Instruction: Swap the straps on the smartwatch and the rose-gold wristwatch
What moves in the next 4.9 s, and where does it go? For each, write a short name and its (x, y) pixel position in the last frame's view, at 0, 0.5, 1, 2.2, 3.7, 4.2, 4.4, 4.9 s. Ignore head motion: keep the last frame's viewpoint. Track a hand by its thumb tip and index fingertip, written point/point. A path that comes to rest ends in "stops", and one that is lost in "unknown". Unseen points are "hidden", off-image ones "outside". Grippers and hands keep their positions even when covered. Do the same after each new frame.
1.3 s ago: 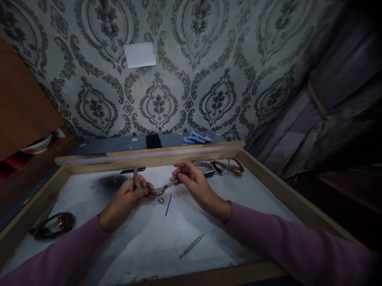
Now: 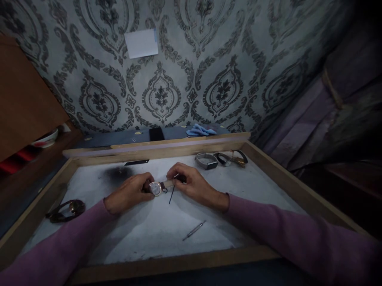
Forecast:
rose-gold wristwatch: (156, 188) (157, 184) (156, 186) (159, 182) hidden hidden (167, 191) (164, 188)
silver spring bar tool: (195, 230) (195, 230) (195, 230) (173, 170) hidden hidden hidden hidden
left hand: (154, 195)/(154, 190) (160, 185)/(156, 193) (162, 187)/(156, 192) (164, 187)/(156, 189) unknown
right hand: (178, 182)/(168, 180) (170, 185)/(166, 188) (177, 197)/(175, 195) (175, 176)/(168, 170) unknown

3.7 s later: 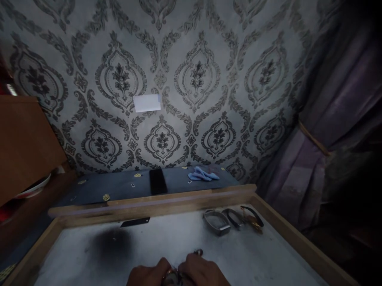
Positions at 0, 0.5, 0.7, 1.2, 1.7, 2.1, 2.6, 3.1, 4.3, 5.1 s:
rose-gold wristwatch: hidden hidden (171, 277) (167, 274) (161, 270) (162, 273) (162, 277) stops

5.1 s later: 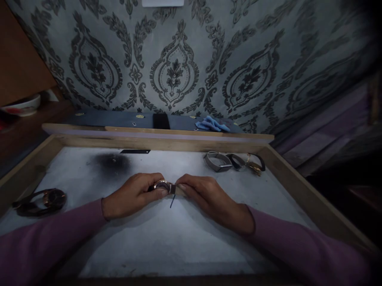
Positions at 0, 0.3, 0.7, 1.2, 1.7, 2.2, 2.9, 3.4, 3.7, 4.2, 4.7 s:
right hand: (180, 185)/(175, 190) (181, 185)/(174, 189) (182, 183)/(183, 194) (183, 189)/(183, 199) (185, 191)/(188, 201) (184, 190)/(188, 203) (185, 192)/(190, 206) (186, 192)/(190, 206) (184, 192)/(191, 205) stops

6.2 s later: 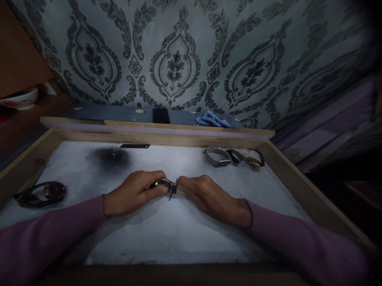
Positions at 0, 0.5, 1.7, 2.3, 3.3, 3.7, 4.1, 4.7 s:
right hand: (182, 186)/(188, 198) (181, 187)/(187, 199) (183, 187)/(187, 199) (182, 186)/(187, 198) (179, 186)/(171, 191) (179, 187)/(172, 194) stops

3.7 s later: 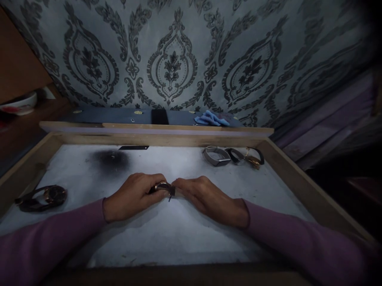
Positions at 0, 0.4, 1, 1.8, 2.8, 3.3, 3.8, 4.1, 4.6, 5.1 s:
left hand: (168, 190)/(163, 197) (169, 191)/(161, 198) (168, 190)/(162, 196) (161, 199)/(158, 202) (167, 199)/(158, 202) (166, 198)/(157, 201) (165, 198)/(156, 200) (167, 198)/(156, 200) (170, 198)/(157, 200) (171, 197)/(157, 201)
right hand: (178, 188)/(172, 195) (178, 188)/(172, 195) (177, 187)/(174, 196) (181, 191)/(178, 203) (176, 191)/(170, 198) (178, 191)/(171, 199) (178, 191)/(173, 199) (178, 190)/(171, 198) stops

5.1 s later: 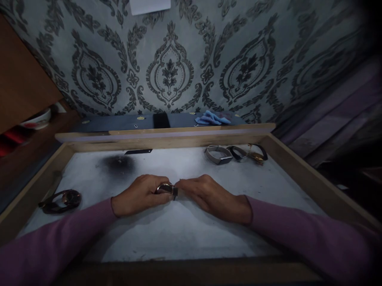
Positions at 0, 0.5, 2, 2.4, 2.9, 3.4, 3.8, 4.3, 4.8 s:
brown and beige watch strap half: (178, 192) (179, 190) (181, 186) (182, 185) (183, 186) (183, 187) (184, 186) (186, 178) (190, 177)
left hand: (175, 196)/(162, 200) (174, 194)/(162, 197) (174, 192)/(164, 195) (174, 193)/(165, 196) (174, 193)/(166, 197) (173, 193)/(163, 197) (170, 192)/(161, 197) (169, 191)/(159, 194) (171, 189)/(165, 190)
right hand: (180, 188)/(175, 196) (180, 186)/(176, 194) (177, 179)/(182, 192) (177, 179)/(182, 191) (176, 179)/(184, 191) (177, 179)/(181, 191) (176, 179)/(183, 190) (184, 173)/(185, 182) (192, 171)/(194, 178)

